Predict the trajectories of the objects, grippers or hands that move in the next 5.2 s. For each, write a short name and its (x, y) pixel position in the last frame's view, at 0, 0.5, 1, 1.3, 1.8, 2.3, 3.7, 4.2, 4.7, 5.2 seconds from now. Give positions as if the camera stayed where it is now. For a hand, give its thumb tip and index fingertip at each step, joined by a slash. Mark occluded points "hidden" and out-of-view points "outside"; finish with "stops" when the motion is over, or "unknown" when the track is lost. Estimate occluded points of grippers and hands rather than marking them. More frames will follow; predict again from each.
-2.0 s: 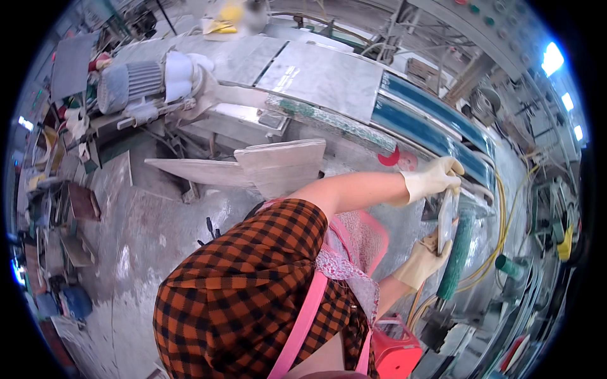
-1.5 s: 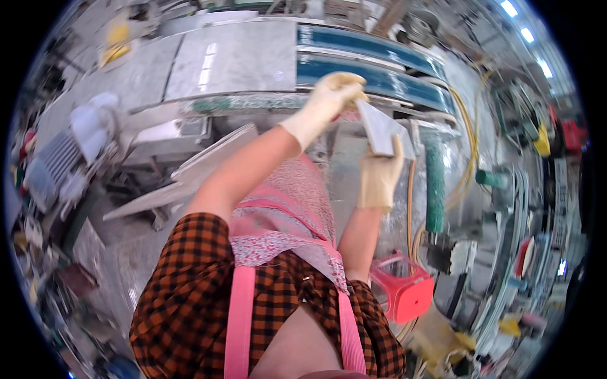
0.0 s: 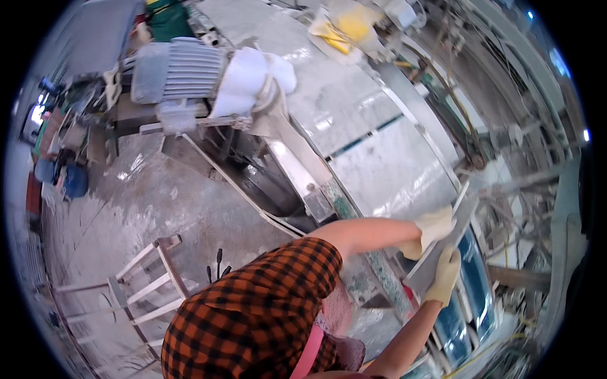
grey marble strip stack: (448, 244) (443, 230) (434, 215) (436, 210) (435, 211) (442, 214) (439, 216) (439, 219) (441, 217) (442, 214)
grey marble strip: (403, 201) (415, 206) (407, 194) (432, 211) hidden hidden hidden hidden hidden hidden
grey marble strip: (389, 176) (389, 176) (389, 176) (389, 176) (400, 179) (430, 217) hidden hidden hidden hidden
grey marble strip: (354, 124) (354, 124) (354, 124) (354, 124) (354, 124) (354, 124) (354, 124) (361, 134) (421, 208) hidden
left hand: (450, 229)/(450, 221) (430, 217)/(438, 187) (422, 182)/(427, 176) (433, 197)/(434, 186) (401, 180)/(404, 164) (435, 194)/(437, 198) (426, 180)/(423, 175) (371, 131)/(366, 115) (420, 179)/(416, 179) (453, 183)/(470, 193)
right hand: (447, 243)/(446, 244) (437, 242)/(450, 242) (428, 231)/(443, 226) (433, 223)/(445, 218) (429, 231)/(446, 222) (431, 226)/(451, 224) (432, 233)/(454, 229) (431, 236)/(454, 232) (432, 232)/(456, 233) (422, 239)/(455, 236)

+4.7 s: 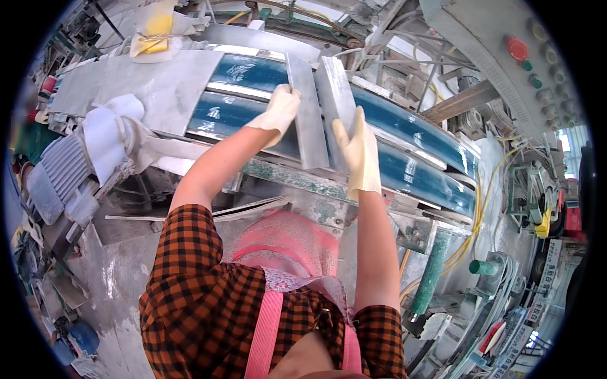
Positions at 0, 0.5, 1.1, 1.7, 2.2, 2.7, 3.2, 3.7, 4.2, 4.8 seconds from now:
grey marble strip stack: (337, 106) (338, 103) (315, 133) (321, 135) (314, 131) (313, 132) (331, 180) (284, 362) outside (193, 378)
left hand: (297, 91)/(296, 94) (329, 72)/(352, 69) (282, 137)/(292, 109) (256, 91)/(273, 90) (262, 123)/(271, 93) (262, 131)/(269, 107) (272, 152)/(295, 139) (301, 336)/(313, 337) outside outside/(216, 378)
right hand: (337, 124)/(364, 110) (335, 137)/(365, 112) (336, 159)/(339, 119) (347, 165)/(378, 147) (341, 164)/(374, 142) (344, 165)/(361, 146) (350, 228)/(366, 205) (259, 376)/(264, 372) (181, 370)/(179, 369) (174, 372)/(175, 367)

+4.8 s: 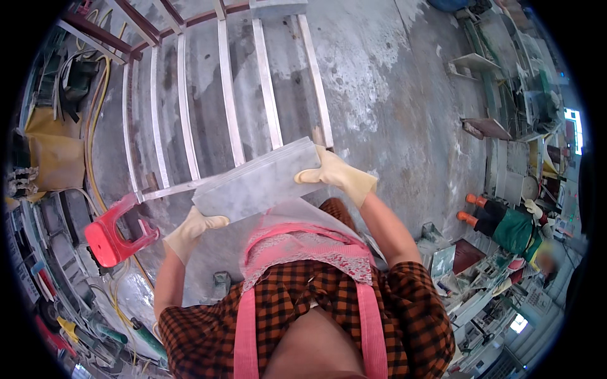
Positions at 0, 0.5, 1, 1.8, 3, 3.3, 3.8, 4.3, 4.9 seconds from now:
grey marble strip stack: (258, 182) (272, 94) (291, 39) (277, 16) (281, 11) stops
left hand: (230, 223)/(224, 192) (247, 141)/(242, 126) (266, 50)/(256, 47) (248, 32)/(243, 27) (246, 15)/(240, 23) (255, 162)/(258, 181) (230, 197)/(234, 194) (270, 242)/(275, 240) (314, 249)/(315, 246)
right hand: (296, 180)/(298, 154) (309, 86)/(305, 72) (321, 38)/(320, 41) (312, 11)/(315, 6) (317, 13)/(320, 19) (389, 103)/(392, 107) (391, 93)/(392, 92) (306, 81)/(300, 79) (381, 84)/(380, 84)

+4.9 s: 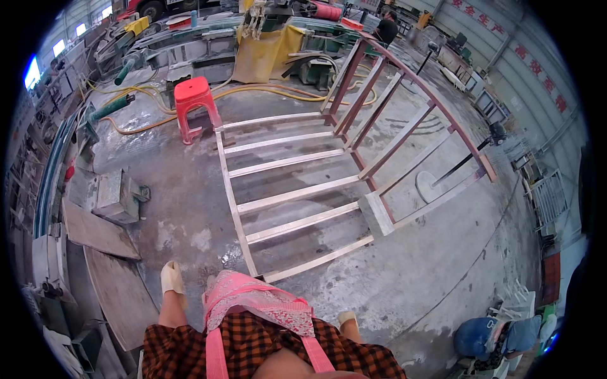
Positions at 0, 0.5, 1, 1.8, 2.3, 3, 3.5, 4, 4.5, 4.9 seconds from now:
left hand: (175, 263)/(177, 266) (140, 287)/(144, 292) (129, 307)/(134, 309) (110, 291)/(114, 294) (77, 298)/(76, 299) (64, 276)/(61, 279) (66, 282)/(64, 285) (64, 284)/(62, 289) (52, 262)/(49, 270) (45, 232)/(42, 239)
right hand: (339, 314)/(339, 314) (293, 267)/(295, 266) (254, 256)/(257, 254) (218, 206)/(221, 208) (189, 188)/(191, 189) (187, 181)/(189, 182) (154, 147)/(155, 150) (124, 125)/(126, 128) (60, 150)/(61, 151) (55, 183)/(53, 181)

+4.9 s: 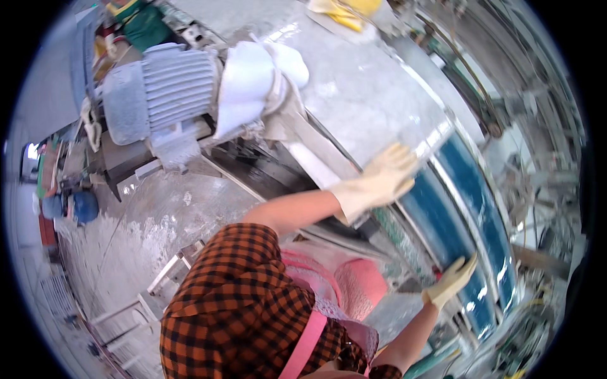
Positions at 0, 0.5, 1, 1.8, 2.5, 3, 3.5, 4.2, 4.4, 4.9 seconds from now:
left hand: (412, 186)/(418, 163) (419, 228)/(430, 210) (418, 243)/(432, 229) (403, 249)/(423, 240) (401, 252)/(421, 246) (413, 248)/(430, 238) (414, 240)/(433, 232) (418, 235)/(433, 226) stops
right hand: (465, 257)/(475, 252) (462, 263)/(471, 258) (458, 268)/(468, 262) (468, 261)/(483, 254) (450, 277)/(465, 269) (456, 266)/(468, 261) (460, 258)/(473, 256) stops

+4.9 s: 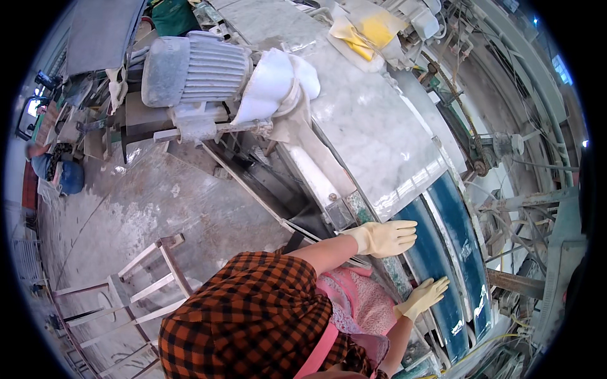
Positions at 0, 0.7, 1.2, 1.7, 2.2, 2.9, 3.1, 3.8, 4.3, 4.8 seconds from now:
grey marble strip: (408, 187) (408, 187) (408, 187) (408, 187) (408, 187) (408, 187) (408, 187) (418, 192) (445, 223) (414, 359)
left hand: (397, 246)/(412, 240) (399, 223)/(409, 208) (398, 222)/(407, 209) (397, 223)/(408, 209) (397, 224)/(409, 211) (393, 214)/(406, 203) (391, 216)/(405, 205) (395, 218)/(409, 205) (395, 207)/(403, 190) (443, 316)/(448, 308)
right hand: (432, 281)/(445, 278) (434, 280)/(446, 276) (434, 282)/(446, 279) (434, 281)/(446, 279) (435, 283)/(446, 280) (433, 279)/(444, 277) (442, 244)/(450, 239) (429, 187)/(426, 191) (459, 221)/(452, 219) (409, 369)/(413, 365)

